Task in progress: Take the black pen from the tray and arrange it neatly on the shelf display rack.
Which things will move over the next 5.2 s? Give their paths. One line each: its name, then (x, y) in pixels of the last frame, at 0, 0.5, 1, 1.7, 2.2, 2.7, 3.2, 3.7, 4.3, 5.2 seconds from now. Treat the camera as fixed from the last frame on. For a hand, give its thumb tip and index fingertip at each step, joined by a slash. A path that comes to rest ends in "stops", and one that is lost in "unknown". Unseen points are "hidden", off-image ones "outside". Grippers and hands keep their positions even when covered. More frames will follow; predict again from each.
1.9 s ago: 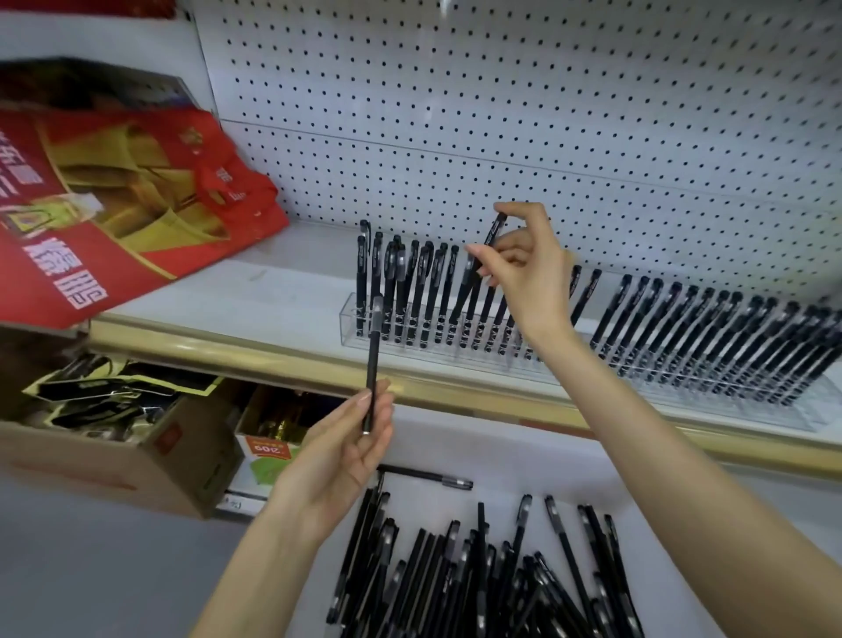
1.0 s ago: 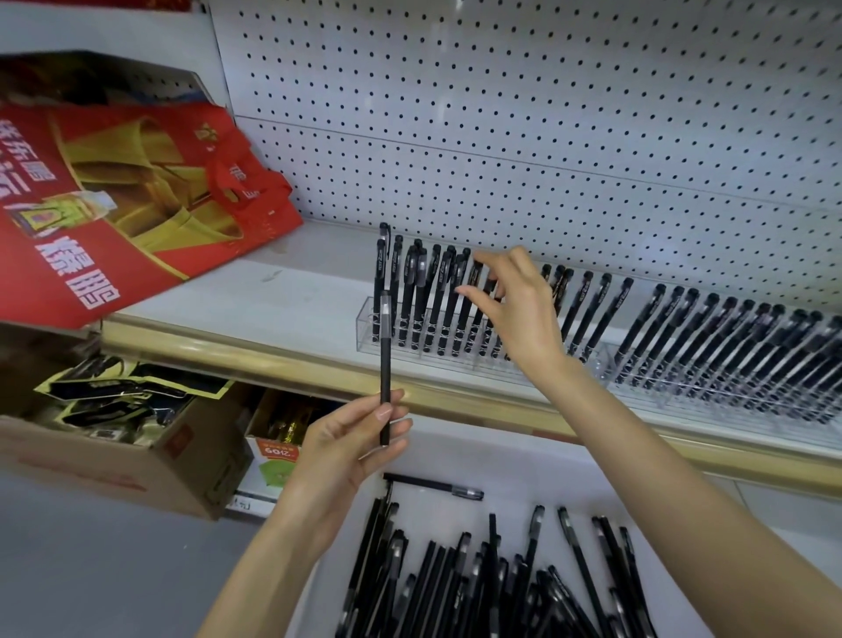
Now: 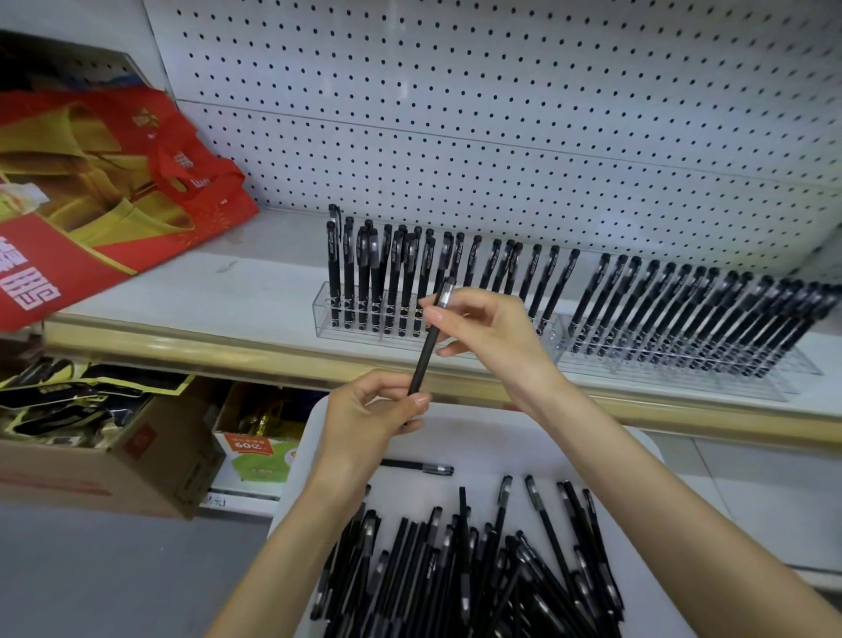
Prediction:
black pen: (430, 342) (444, 339) (460, 253) (438, 289) (443, 291) (443, 291) hidden hidden hidden hidden
black pen: hidden hidden hidden hidden hidden hidden hidden hidden (595, 565) (571, 507)
black pen: hidden hidden hidden hidden hidden hidden hidden hidden (476, 545) (461, 469)
left hand: (426, 398)/(418, 386) (430, 375)/(443, 372) (423, 352)/(406, 319) (423, 355)/(400, 322) (425, 353)/(406, 312) (439, 373)/(425, 324) (480, 535)/(463, 483) (510, 561)/(467, 529) (490, 536)/(473, 529) (455, 469)/(455, 463)
right hand: (427, 314)/(424, 314) (449, 307)/(442, 286) (464, 228)/(483, 196) (433, 267)/(441, 238) (436, 271)/(448, 229) (468, 316)/(477, 273) (549, 546)/(554, 489) (572, 572)/(602, 531) (566, 570)/(585, 550) (576, 513)/(559, 493)

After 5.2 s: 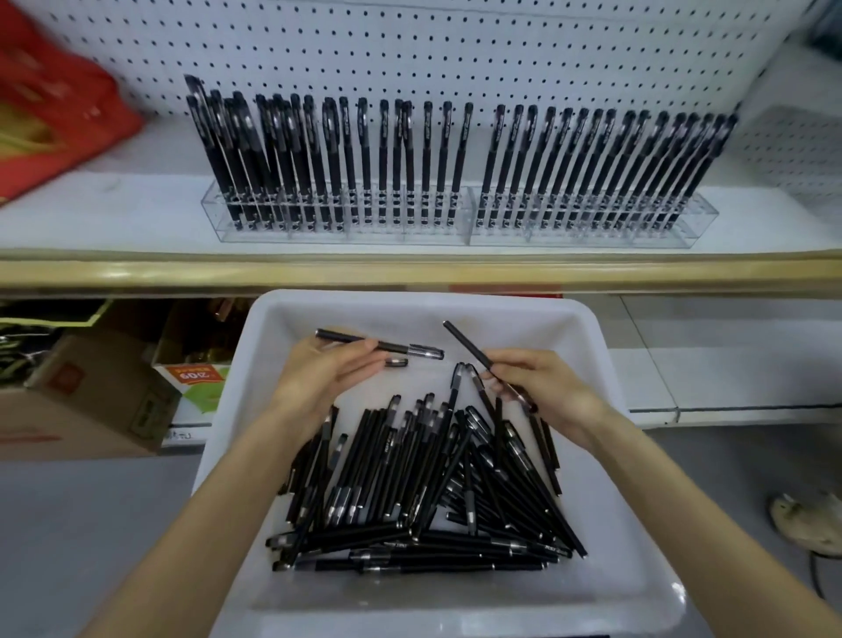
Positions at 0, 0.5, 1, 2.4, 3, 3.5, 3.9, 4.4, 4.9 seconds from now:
black pen: (489, 366) (467, 307) (417, 271) (345, 145) (361, 166) hidden hidden hidden hidden
black pen: (379, 345) (320, 308) (284, 254) (272, 225) (284, 224) (351, 211) (380, 131) (370, 127) (362, 164)
left hand: (371, 344)/(374, 341) (306, 317)/(308, 306) (262, 279)/(265, 272) (266, 252)/(277, 235) (278, 250)/(288, 231) (353, 245)/(348, 227) (345, 220)/(343, 197) (343, 247)/(326, 217) (348, 238)/(332, 194)
right hand: (493, 369)/(476, 354) (477, 317)/(479, 306) (429, 259)/(443, 230) (338, 128)/(347, 76) (352, 150)/(355, 87) (343, 168)/(354, 157) (382, 89)/(412, 29) (364, 99)/(384, 53) (354, 143)/(366, 113)

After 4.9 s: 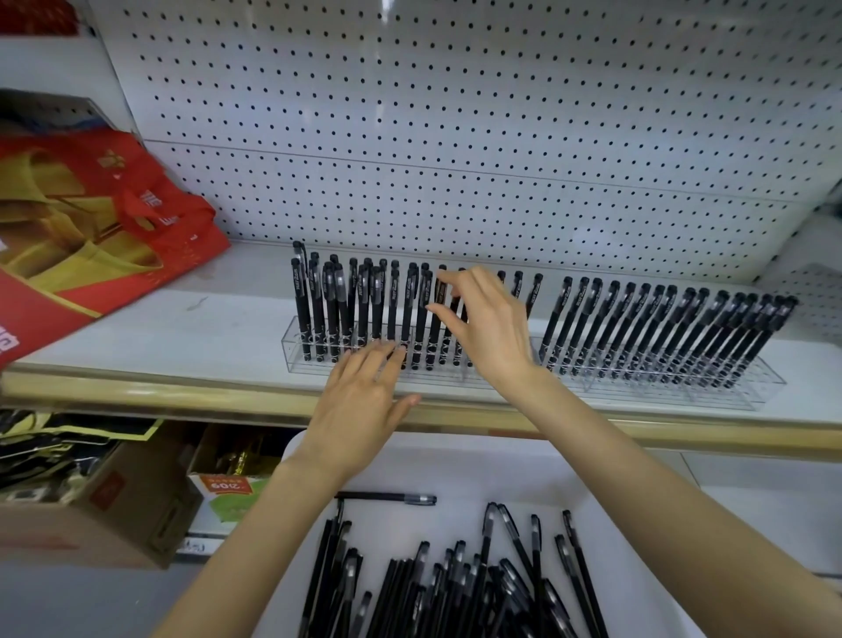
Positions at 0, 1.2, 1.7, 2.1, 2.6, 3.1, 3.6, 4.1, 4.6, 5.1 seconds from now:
black pen: hidden hidden hidden hidden hidden outside outside (595, 618) (500, 366) (472, 302)
black pen: hidden (499, 571) (499, 571) (499, 571) (499, 571) (499, 571) (515, 565) (537, 530) (414, 369) (401, 346)
left hand: (419, 391)/(403, 342) (456, 601)/(431, 537) outside/(425, 603) outside outside/(434, 607) (536, 622)/(511, 606) (568, 580)/(531, 575) (547, 532)/(542, 538) (421, 379)/(430, 370) (407, 347)/(417, 339)
right hand: (431, 301)/(445, 277) (526, 637)/(544, 578) outside outside outside outside (594, 636)/(595, 634) (576, 591)/(586, 580) (499, 357)/(504, 350) (465, 280)/(486, 233)

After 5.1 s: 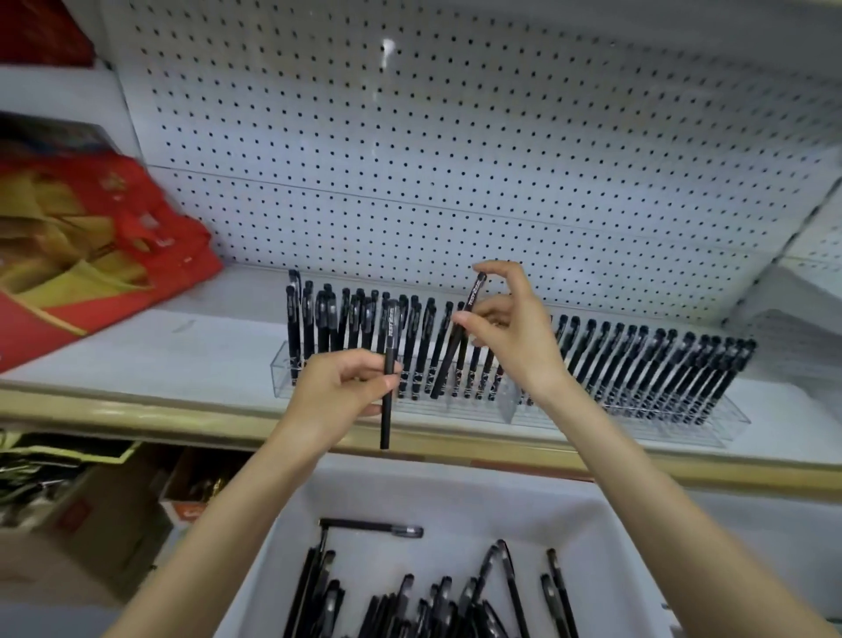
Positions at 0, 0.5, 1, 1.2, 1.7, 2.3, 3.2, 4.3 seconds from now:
black pen: (458, 335) (443, 337) (437, 350) (437, 350) hidden hidden hidden hidden
black pen: (388, 375) (377, 391) (372, 390) (376, 392) (429, 403) (498, 312) (454, 352) hidden
left hand: (394, 376)/(404, 369) (385, 390)/(393, 384) (378, 389)/(388, 378) (382, 391)/(392, 381) (432, 408)/(443, 398) (437, 403)/(424, 370) (435, 421)/(414, 390) (422, 614)/(406, 565)
right hand: (452, 314)/(472, 271) (439, 323)/(461, 284) (437, 340)/(451, 299) (438, 340)/(452, 294) (433, 368)/(437, 333) (506, 286)/(534, 267) (451, 334)/(465, 315) (495, 617)/(502, 557)

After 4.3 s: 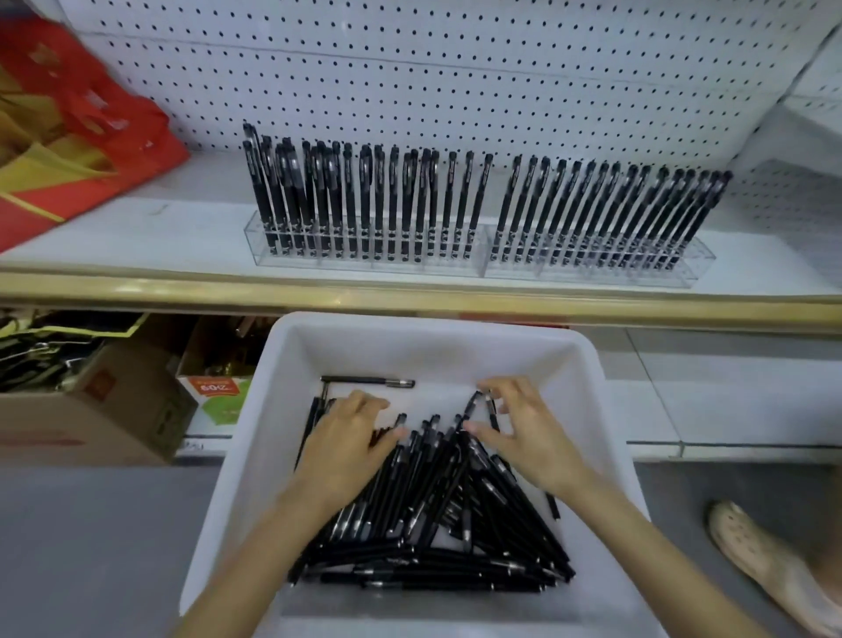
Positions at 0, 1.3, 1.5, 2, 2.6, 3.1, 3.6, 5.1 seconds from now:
black pen: hidden (524, 535) (523, 534) (524, 529) (533, 494) (486, 385) (450, 218) (432, 205)
black pen: hidden hidden hidden (436, 493) (449, 461) (384, 343) (344, 326) (367, 291)
left hand: (404, 424)/(391, 395) (446, 547)/(416, 549) (442, 549)/(420, 550) (449, 515)/(432, 530) (440, 492)/(430, 502) (358, 326)/(367, 327) (357, 245)/(383, 247) (376, 242)/(380, 227)
right hand: (466, 422)/(474, 382) (503, 505)/(514, 512) (504, 497)/(518, 504) (504, 489)/(518, 492) (511, 468)/(520, 461) (481, 359)/(482, 340) (462, 198)/(456, 190) (432, 185)/(438, 162)

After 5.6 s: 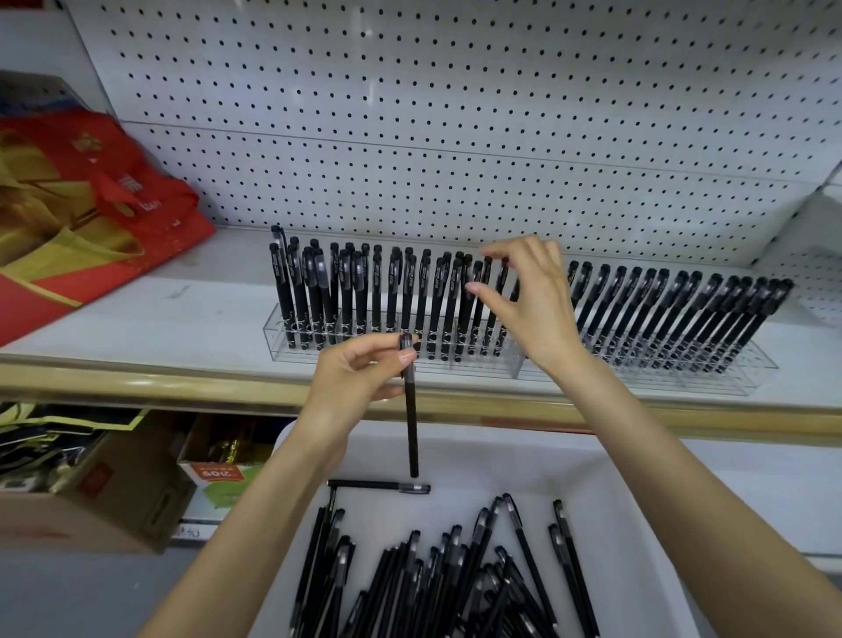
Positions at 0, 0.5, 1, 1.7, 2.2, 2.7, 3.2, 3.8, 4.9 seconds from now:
black pen: (410, 405) (462, 405) (474, 409) (500, 277) (482, 310) (482, 310) hidden hidden hidden
black pen: hidden hidden hidden hidden hidden hidden hidden outside (374, 621)
left hand: (410, 353)/(409, 338) (445, 334)/(440, 331) (472, 342)/(469, 332) (453, 379)/(431, 345) (452, 390)/(430, 357) (452, 390)/(436, 335) (426, 568)/(405, 525) outside (385, 589)/(372, 593)
right hand: (469, 281)/(482, 252) (437, 402)/(447, 393) (458, 383)/(453, 376) (494, 263)/(523, 218) (481, 298)/(505, 260) (488, 316)/(509, 267) (517, 561)/(528, 509) outside (544, 637)/(546, 600)

